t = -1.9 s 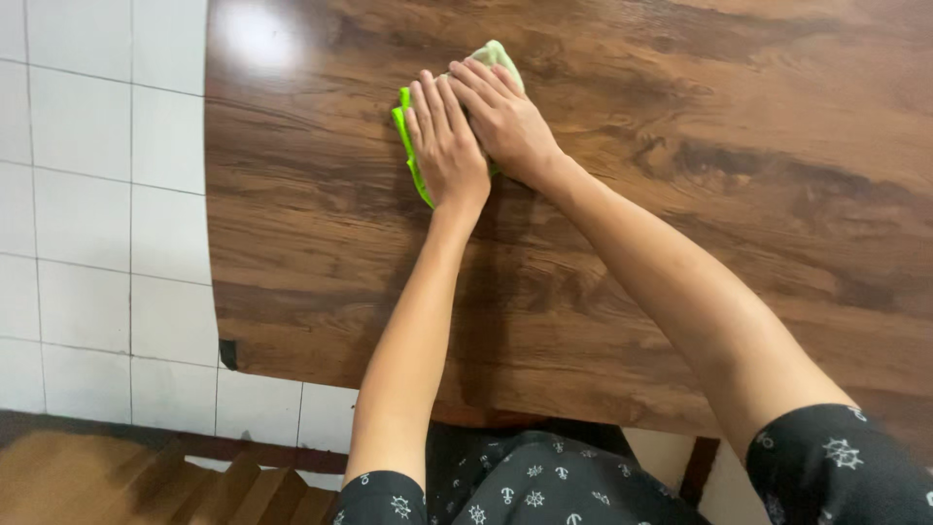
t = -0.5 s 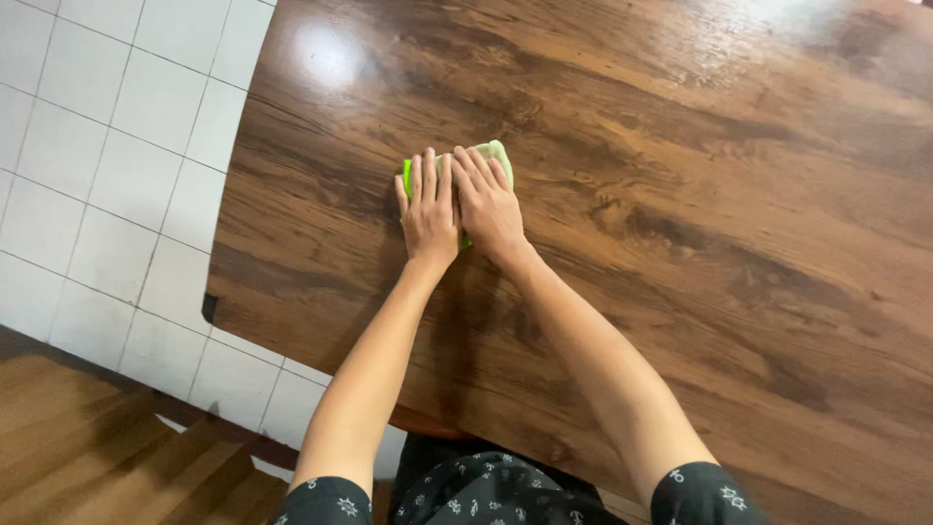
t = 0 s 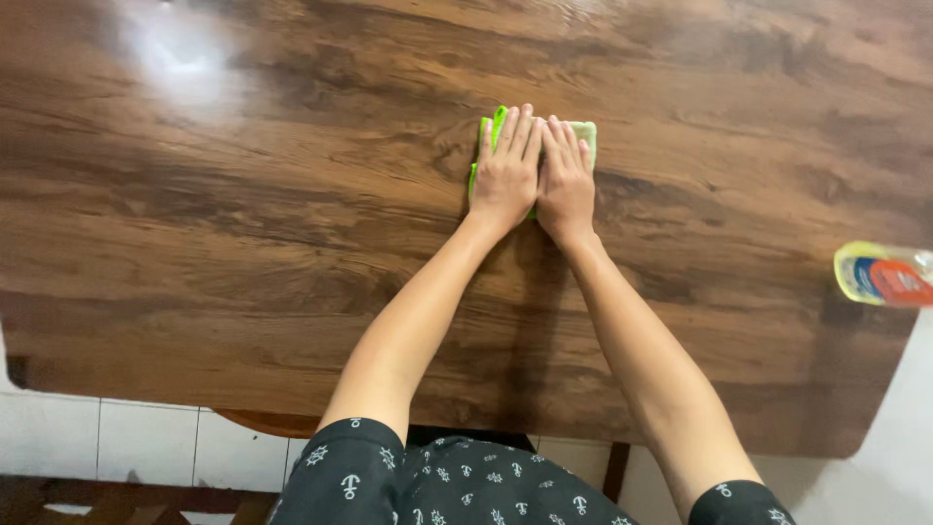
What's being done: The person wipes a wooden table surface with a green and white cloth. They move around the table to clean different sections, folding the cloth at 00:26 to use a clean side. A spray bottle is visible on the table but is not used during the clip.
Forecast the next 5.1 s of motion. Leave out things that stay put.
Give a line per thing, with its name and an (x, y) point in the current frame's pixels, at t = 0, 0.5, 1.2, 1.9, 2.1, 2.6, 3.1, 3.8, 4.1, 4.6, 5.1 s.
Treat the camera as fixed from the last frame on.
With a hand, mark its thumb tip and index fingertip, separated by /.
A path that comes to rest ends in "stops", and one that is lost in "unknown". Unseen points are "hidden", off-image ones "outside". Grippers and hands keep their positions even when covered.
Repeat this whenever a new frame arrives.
green and white cloth: (534, 160) (554, 332) (255, 288) (5, 268) outside outside outside outside outside outside outside
left hand: (534, 163)/(534, 120) (549, 336)/(554, 298) (248, 289)/(217, 255) outside outside outside outside outside outside outside outside
right hand: (543, 164)/(545, 127) (557, 337)/(565, 306) (250, 291)/(226, 256) outside outside outside outside outside outside outside outside

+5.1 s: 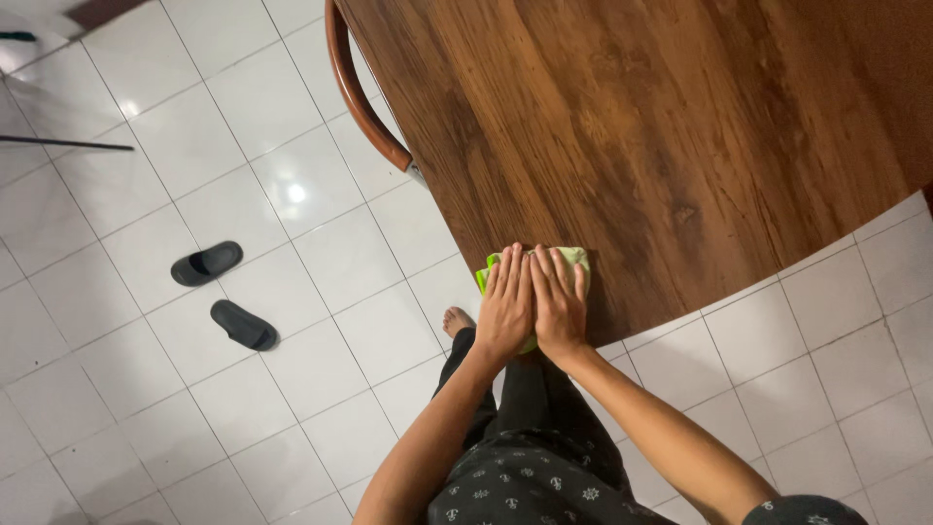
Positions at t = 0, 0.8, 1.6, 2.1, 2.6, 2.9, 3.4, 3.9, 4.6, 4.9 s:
green and white cloth: (534, 292) (523, 76) (566, 204) (432, 41) outside outside (511, 62) outside outside outside
left hand: (528, 290)/(524, 253) (520, 78)/(523, 34) (558, 203)/(589, 174) (423, 41)/outside outside outside (503, 57)/(540, 33) outside outside outside
right hand: (535, 287)/(535, 255) (533, 67)/(537, 34) (550, 210)/(593, 188) (432, 41)/(448, 9) outside outside (508, 68)/(544, 53) outside outside outside

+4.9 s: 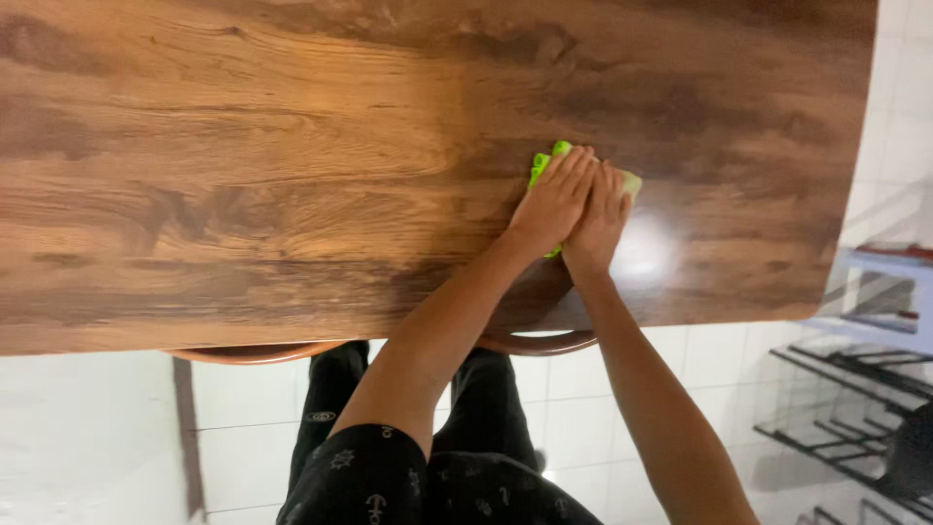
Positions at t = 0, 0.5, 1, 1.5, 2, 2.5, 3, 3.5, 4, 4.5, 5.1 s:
green and white cloth: (580, 195) (352, 293) outside outside outside (379, 193) (144, 261) outside outside (279, 23) (221, 276)
left hand: (579, 198)/(589, 160) (341, 308)/(339, 264) (18, 334)/outside outside (12, 16)/outside (372, 193)/(383, 151) (141, 273)/(118, 227) outside outside (280, 23)/outside (212, 282)/(218, 236)
right hand: (572, 199)/(596, 167) (351, 301)/(360, 262) outside outside outside (379, 191)/(394, 156) (142, 263)/(121, 219) outside outside (278, 18)/outside (222, 275)/(231, 232)

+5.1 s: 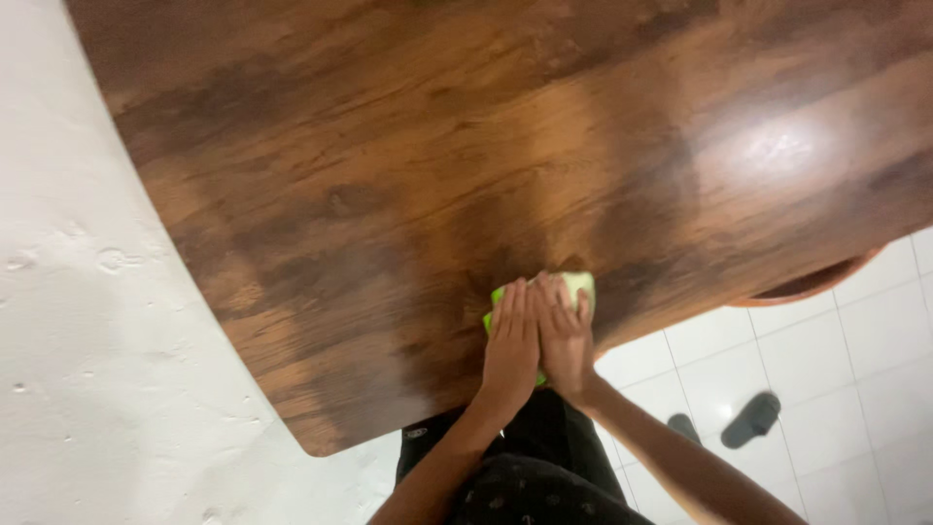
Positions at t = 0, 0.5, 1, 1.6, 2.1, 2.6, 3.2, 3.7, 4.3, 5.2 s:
green and white cloth: (539, 321) (302, 304) (513, 160) (461, 347) (262, 362) (266, 191) (547, 265) (293, 388) (408, 182) (325, 408)
left hand: (531, 328)/(526, 290) (314, 311)/(273, 281) (502, 160)/(506, 121) (455, 356)/(451, 319) (274, 366)/(225, 356) (277, 193)/(241, 161) (538, 272)/(546, 231) (311, 389)/(261, 385) (406, 186)/(388, 150) (344, 411)/(294, 410)
right hand: (535, 320)/(535, 283) (296, 309)/(273, 277) (511, 167)/(518, 123) (457, 355)/(460, 315) (242, 381)/(215, 357) (264, 197)/(244, 157) (547, 267)/(558, 228) (278, 408)/(253, 379) (406, 182)/(396, 146) (308, 432)/(288, 407)

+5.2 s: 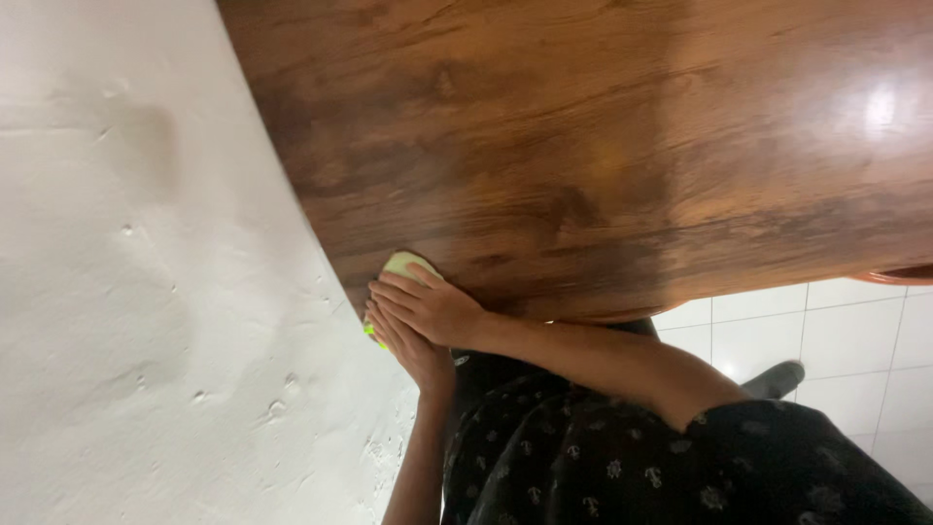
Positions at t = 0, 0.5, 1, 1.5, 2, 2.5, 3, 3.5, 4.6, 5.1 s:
green and white cloth: (410, 303) (400, 191) (801, 175) (655, 287) (692, 98) outside (835, 198) outside outside outside
left hand: (424, 309)/(378, 299) (418, 195)/(366, 183) (779, 165)/(820, 131) (644, 298)/(636, 264) (693, 96)/(690, 50) outside (815, 210)/(812, 163) outside outside outside
right hand: (394, 323)/(376, 296) (389, 208)/(363, 181) (805, 179)/(834, 137) (643, 293)/(646, 257) (701, 99)/(706, 48) outside (826, 203)/(842, 159) outside outside outside

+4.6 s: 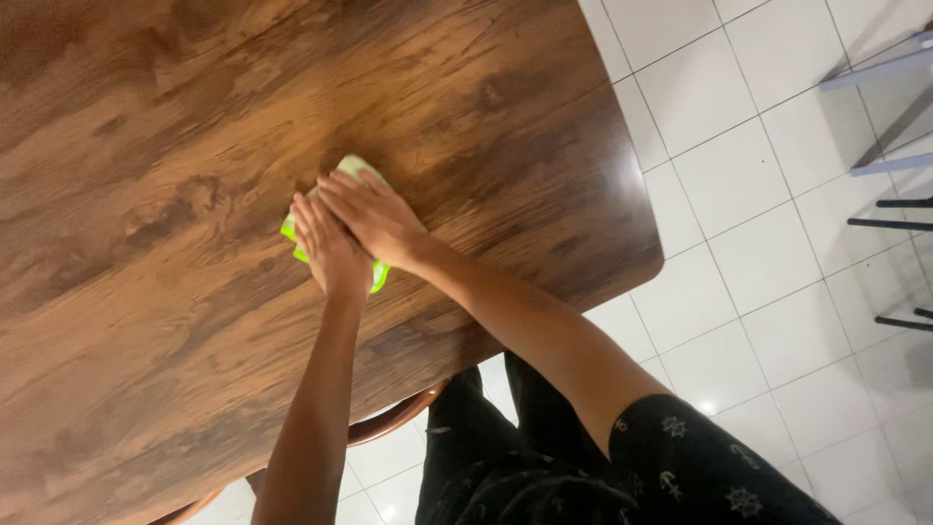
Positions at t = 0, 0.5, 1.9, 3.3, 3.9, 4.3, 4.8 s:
green and white cloth: (343, 222) (610, 192) (559, 44) outside (401, 77) outside outside
left hand: (350, 219)/(311, 196) (607, 193)/(611, 154) (558, 56)/(521, 27) outside (409, 80)/(384, 117) outside outside
right hand: (342, 221)/(322, 188) (620, 191)/(628, 153) (555, 42)/(532, 9) outside (396, 73)/(374, 100) outside outside

